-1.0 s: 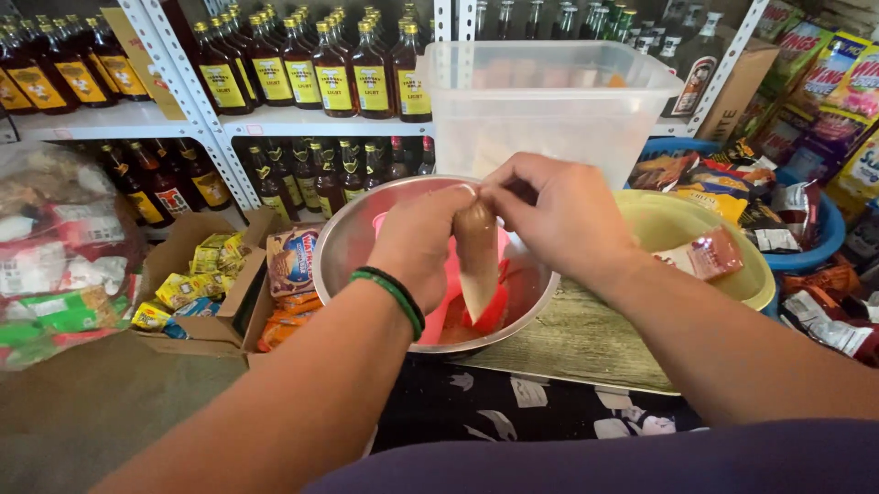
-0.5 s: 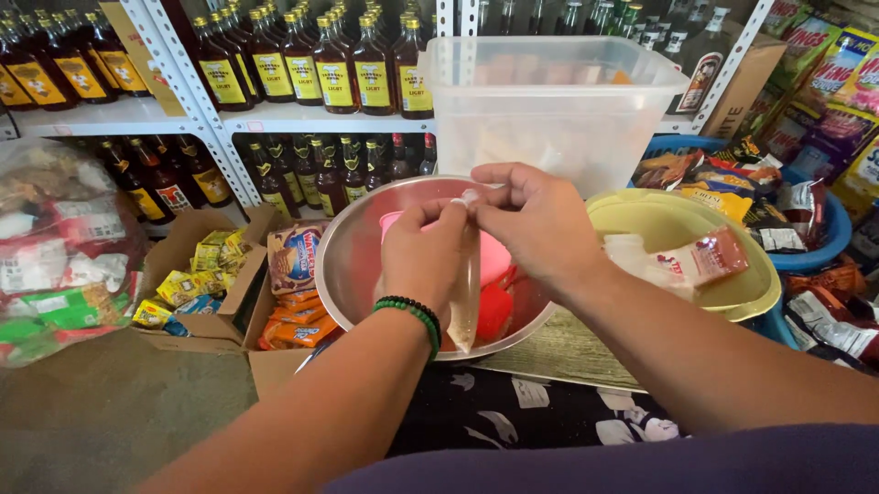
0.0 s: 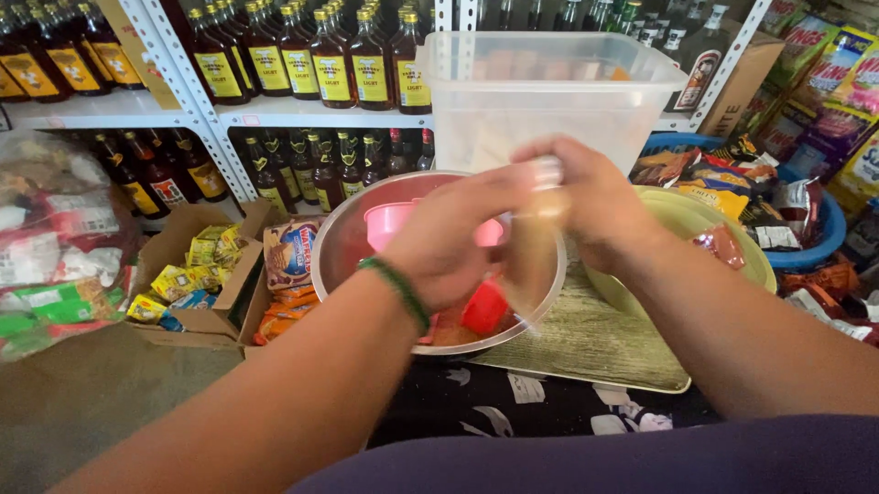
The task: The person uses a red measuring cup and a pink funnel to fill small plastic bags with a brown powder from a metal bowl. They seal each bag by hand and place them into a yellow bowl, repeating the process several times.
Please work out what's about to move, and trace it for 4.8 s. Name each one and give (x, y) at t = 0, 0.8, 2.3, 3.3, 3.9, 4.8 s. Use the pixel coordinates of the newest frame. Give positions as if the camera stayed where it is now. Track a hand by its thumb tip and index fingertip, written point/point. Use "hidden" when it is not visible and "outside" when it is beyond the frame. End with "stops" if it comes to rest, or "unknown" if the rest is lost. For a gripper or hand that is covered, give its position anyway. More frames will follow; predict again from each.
small plastic bag of brown powder: (533, 250) (591, 326) (587, 307) (551, 270) (532, 161) hidden
left hand: (514, 189)/(536, 182) (600, 282)/(598, 283) (619, 239)/(634, 255) (494, 184)/(510, 182) (455, 193)/(460, 181) (384, 190)/(395, 178)
right hand: (520, 194)/(518, 162) (622, 278)/(609, 288) (636, 221)/(634, 220) (563, 259)/(535, 263) (554, 143)/(542, 146) (541, 284)/(556, 265)

